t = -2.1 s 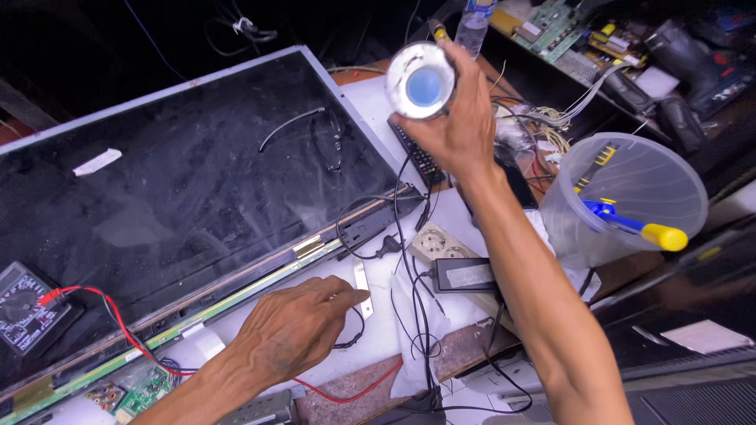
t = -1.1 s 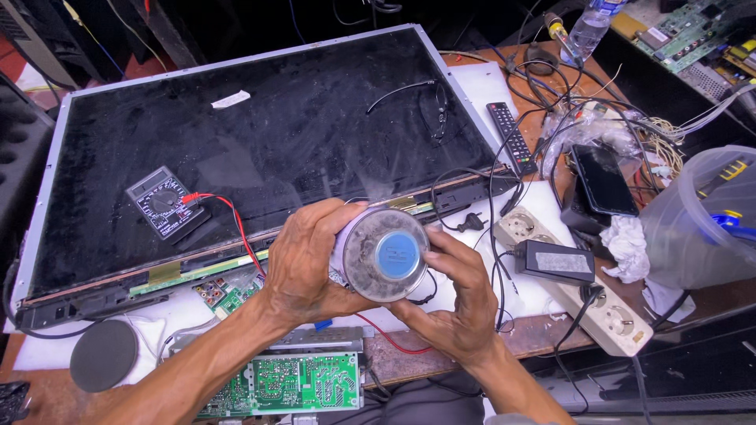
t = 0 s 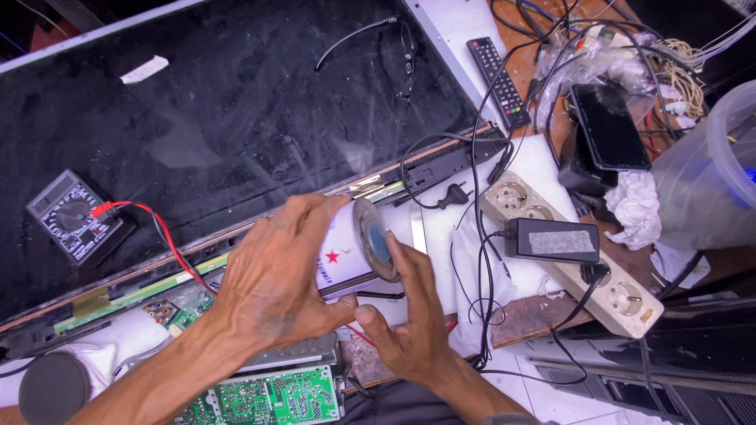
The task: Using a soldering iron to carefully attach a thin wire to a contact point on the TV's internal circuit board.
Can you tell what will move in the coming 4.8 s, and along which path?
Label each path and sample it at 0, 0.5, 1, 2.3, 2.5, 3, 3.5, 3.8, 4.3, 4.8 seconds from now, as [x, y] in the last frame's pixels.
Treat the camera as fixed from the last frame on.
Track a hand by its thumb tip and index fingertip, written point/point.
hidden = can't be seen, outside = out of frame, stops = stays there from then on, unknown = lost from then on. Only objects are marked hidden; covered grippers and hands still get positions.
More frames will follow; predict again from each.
lacquer thinner can with blue cap: [352, 248] [323, 231] [298, 268] [308, 265] [307, 258] [348, 260] [354, 290] [377, 287] [398, 304] [388, 291]
left hand: [354, 308]/[345, 200] [351, 271]/[312, 180] [309, 273]/[285, 206] [337, 300]/[292, 201] [341, 282]/[295, 194] [358, 306]/[328, 201] [371, 333]/[328, 234] [386, 320]/[346, 242] [398, 364]/[381, 243] [415, 343]/[379, 237]
right hand: [365, 309]/[390, 237] [389, 252]/[413, 207] [379, 253]/[397, 198] [377, 240]/[385, 195] [376, 240]/[383, 196] [398, 284]/[405, 226] [409, 345]/[427, 287] [368, 390]/[450, 269] [381, 364]/[431, 285] [393, 345]/[429, 278]

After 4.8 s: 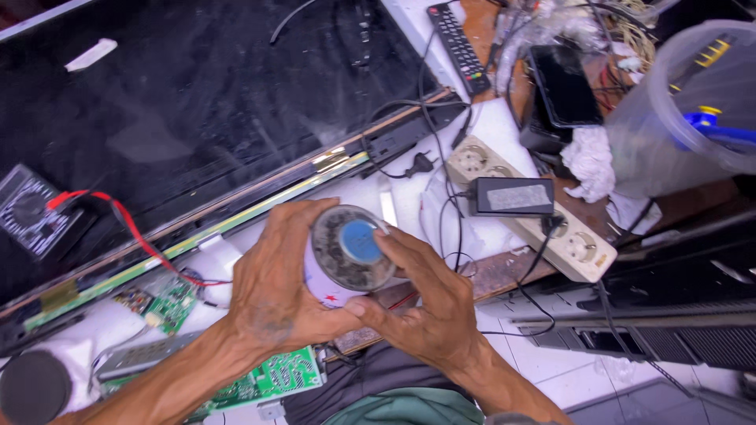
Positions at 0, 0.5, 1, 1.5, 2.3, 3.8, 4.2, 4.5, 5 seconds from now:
lacquer thinner can with blue cap: [347, 256] [399, 203] [535, 69] [513, 79] [511, 98] stops
left hand: [374, 301]/[333, 204] [431, 248]/[414, 151] [561, 101]/[531, 12] [535, 99]/[505, 33] [472, 107]/[465, 38] [330, 169]/[327, 156] [332, 164]/[326, 155] [332, 165]/[325, 159] [333, 162]/[329, 153]
right hand: [352, 304]/[382, 238] [453, 285]/[498, 221] [490, 257]/[536, 217] [480, 243]/[520, 203] [435, 224]/[474, 170] [364, 193]/[386, 134] [356, 200]/[347, 167] stops

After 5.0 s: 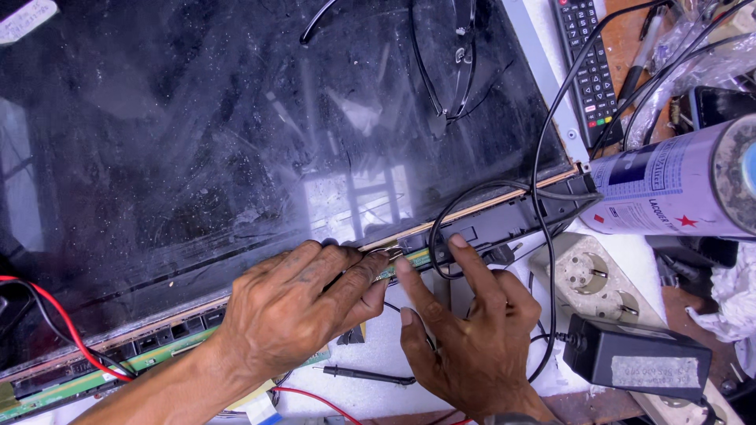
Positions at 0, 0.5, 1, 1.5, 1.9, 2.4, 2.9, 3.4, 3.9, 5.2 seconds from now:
right hand: [409, 308]/[402, 267] [423, 315]/[399, 283] [439, 302]/[412, 284] [430, 309]/[402, 285] [438, 309]/[411, 287] [429, 301]/[405, 277] [431, 313]/[401, 291] [410, 306]/[410, 298] [405, 313]/[410, 281] [397, 317]/[420, 313]

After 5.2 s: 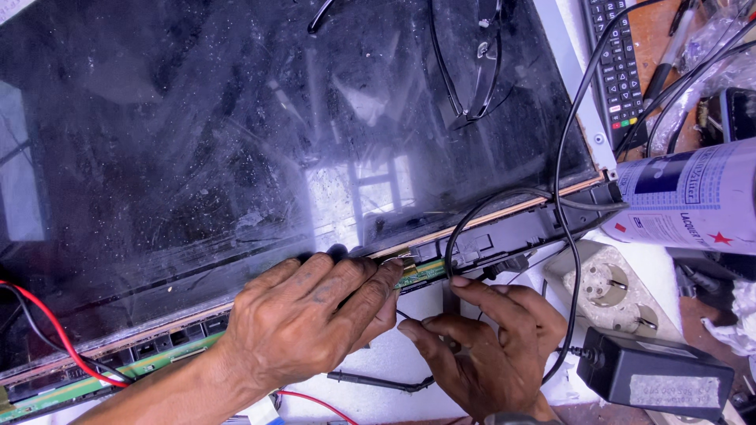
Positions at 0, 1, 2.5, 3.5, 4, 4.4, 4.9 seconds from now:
black power cord with plug: [508, 190] [508, 190] [518, 174] [517, 174] [514, 185] stops
left hand: [399, 283]/[389, 271] [402, 286]/[394, 268] [405, 284]/[396, 268] [401, 279]/[393, 266] [405, 287]/[388, 272] [410, 294]/[399, 263] [406, 285]/[391, 272]
right hand: [407, 326]/[430, 323] [412, 332]/[414, 308] [448, 290]/[456, 253] [445, 282]/[446, 246] [416, 308]/[412, 282] [420, 315]/[411, 294] [420, 309]/[413, 282]

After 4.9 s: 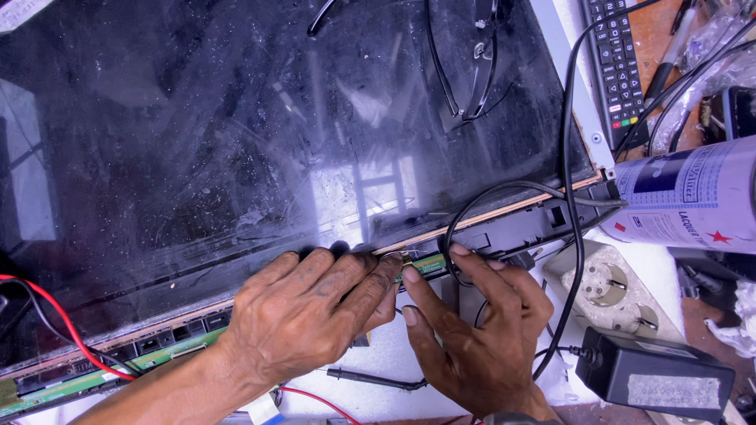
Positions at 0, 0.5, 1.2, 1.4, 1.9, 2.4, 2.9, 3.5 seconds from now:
left hand: [401, 283]/[387, 270] [401, 288]/[390, 264] [402, 284]/[395, 260] stops
right hand: [416, 307]/[409, 281] [423, 313]/[404, 290] [413, 319]/[422, 305] [406, 320]/[423, 320] [390, 334]/[415, 281] [394, 333]/[409, 289] [412, 312]/[417, 298] [402, 320]/[409, 280]

